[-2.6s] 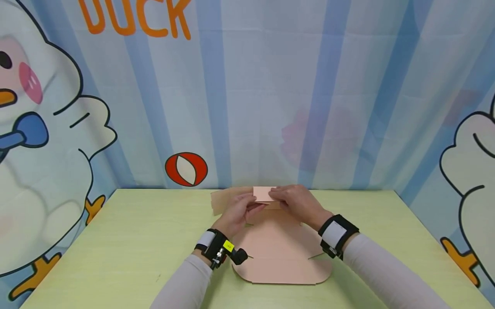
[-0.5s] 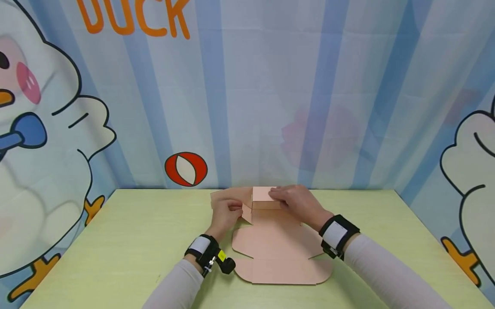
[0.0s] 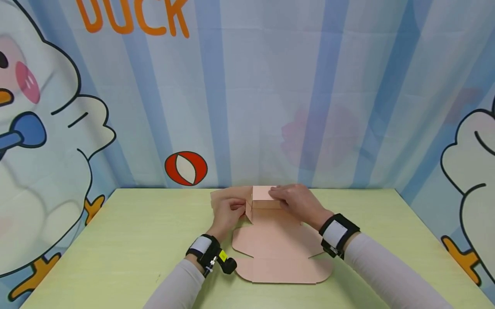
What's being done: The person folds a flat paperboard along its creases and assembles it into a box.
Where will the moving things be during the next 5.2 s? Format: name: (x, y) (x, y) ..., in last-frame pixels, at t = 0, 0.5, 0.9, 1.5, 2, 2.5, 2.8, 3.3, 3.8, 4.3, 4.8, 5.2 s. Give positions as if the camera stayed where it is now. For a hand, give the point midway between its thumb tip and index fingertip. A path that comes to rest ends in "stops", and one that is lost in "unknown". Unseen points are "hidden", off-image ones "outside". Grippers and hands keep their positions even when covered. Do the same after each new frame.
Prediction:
left hand: (246, 201) (252, 205) (258, 210) (258, 213) (258, 212) (253, 211) (249, 207) (248, 190) (238, 187) (234, 193) (234, 196) (240, 198)

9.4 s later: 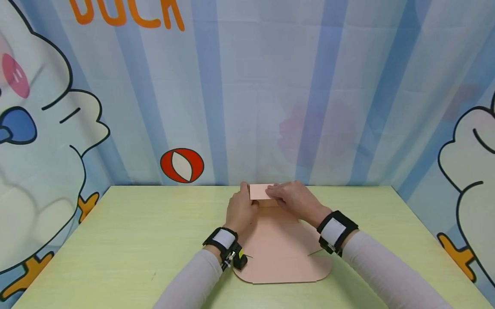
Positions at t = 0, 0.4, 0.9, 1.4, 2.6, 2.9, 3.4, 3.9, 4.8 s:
pink paperboard box: (276, 230) (276, 230) (276, 230) (275, 229) (280, 231) (276, 226) (269, 215) (264, 205) (265, 211)
left hand: (253, 193) (252, 193) (252, 193) (257, 193) (259, 200) (253, 200) (239, 197) (236, 210) (238, 195)
right hand: (274, 195) (274, 195) (273, 195) (274, 195) (286, 188) (285, 192) (291, 194) (289, 165) (263, 162)

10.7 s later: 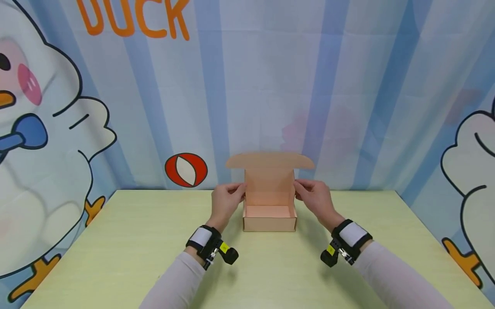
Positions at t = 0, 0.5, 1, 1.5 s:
left hand: (247, 182) (246, 186) (246, 193) (246, 191)

